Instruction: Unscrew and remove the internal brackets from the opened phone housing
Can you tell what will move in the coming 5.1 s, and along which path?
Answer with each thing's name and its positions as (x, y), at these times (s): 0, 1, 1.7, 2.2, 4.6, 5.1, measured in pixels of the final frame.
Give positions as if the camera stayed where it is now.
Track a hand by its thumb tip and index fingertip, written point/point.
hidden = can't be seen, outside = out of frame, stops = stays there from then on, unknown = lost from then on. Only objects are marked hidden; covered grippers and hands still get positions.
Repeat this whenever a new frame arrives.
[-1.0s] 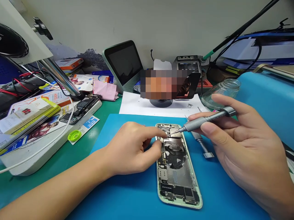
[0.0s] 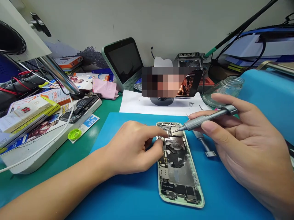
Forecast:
gray precision screwdriver: (206, 119) (205, 119) (204, 120) (207, 117) (195, 169) (186, 166)
left hand: (158, 141)/(169, 141) (158, 144)/(168, 147) (157, 145)/(169, 145) (155, 145)/(163, 149) unknown
right hand: (199, 117)/(207, 95) (199, 119)/(207, 98) (198, 119)/(205, 96) (203, 118)/(214, 92) (191, 189)/(180, 158) unknown

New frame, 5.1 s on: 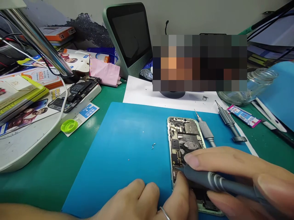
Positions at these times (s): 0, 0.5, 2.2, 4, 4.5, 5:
gray precision screwdriver: (220, 178) (214, 177) (205, 179) (226, 160) (233, 160) (233, 159)

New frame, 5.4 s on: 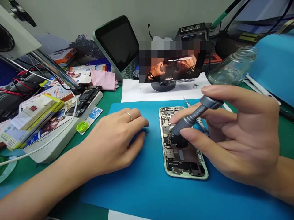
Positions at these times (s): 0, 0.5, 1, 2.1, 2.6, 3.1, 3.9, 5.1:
gray precision screwdriver: (193, 117) (198, 120) (196, 120) (201, 119) (199, 120) (200, 120) (200, 118) (197, 119)
left hand: (143, 130)/(146, 129) (148, 134)/(145, 137) (145, 133)/(144, 139) (164, 155)/(160, 165) (160, 155)/(156, 164) (166, 159)/(163, 162) (163, 159)/(159, 169) (160, 159)/(161, 167)
right hand: (182, 129)/(200, 87) (187, 134)/(207, 89) (189, 129)/(205, 90) unknown

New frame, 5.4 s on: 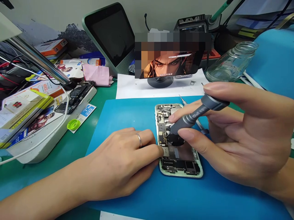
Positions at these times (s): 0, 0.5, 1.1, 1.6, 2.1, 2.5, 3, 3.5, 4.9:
gray precision screwdriver: (195, 114) (194, 115) (194, 115) (194, 115) (198, 124) (204, 113) (208, 112) (214, 166) (182, 168)
left hand: (155, 156)/(155, 162) (154, 160)/(167, 161) (156, 163)/(170, 159) (160, 169)/(166, 166) (161, 146)/(163, 142) (137, 117)/(141, 120) (134, 109)/(140, 113) (160, 180)/(154, 182) (168, 186)/(146, 192)

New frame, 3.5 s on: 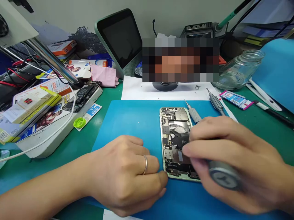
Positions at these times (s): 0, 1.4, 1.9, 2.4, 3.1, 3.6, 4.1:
gray precision screwdriver: (220, 172) (186, 172) (190, 167) (188, 171) (210, 178) (226, 180) (141, 157)
left hand: (164, 182)/(158, 184) (172, 188)/(150, 193) (164, 162)/(158, 167) (164, 156)/(158, 163) (161, 154)/(160, 160) (157, 165)/(156, 178) (106, 88)/(104, 102)
right hand: (190, 150)/(179, 149) (176, 159)/(172, 165) (182, 152)/(179, 161) (180, 159)/(178, 163) (193, 162)/(175, 158) (199, 163)/(190, 156) unknown

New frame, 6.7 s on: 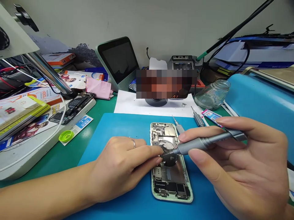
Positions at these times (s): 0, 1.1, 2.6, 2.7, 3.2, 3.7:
gray precision screwdriver: (204, 142) (201, 142) (199, 141) (198, 141) (204, 136) hidden
left hand: (159, 154)/(161, 155) (157, 154)/(161, 155) (156, 153)/(160, 155) (155, 153)/(160, 155) (152, 151)/(155, 152) (151, 209)/outside
right hand: (189, 149)/(217, 124) (187, 147)/(216, 123) (184, 147)/(206, 121) (183, 146)/(206, 121) (187, 144)/(217, 122) unknown

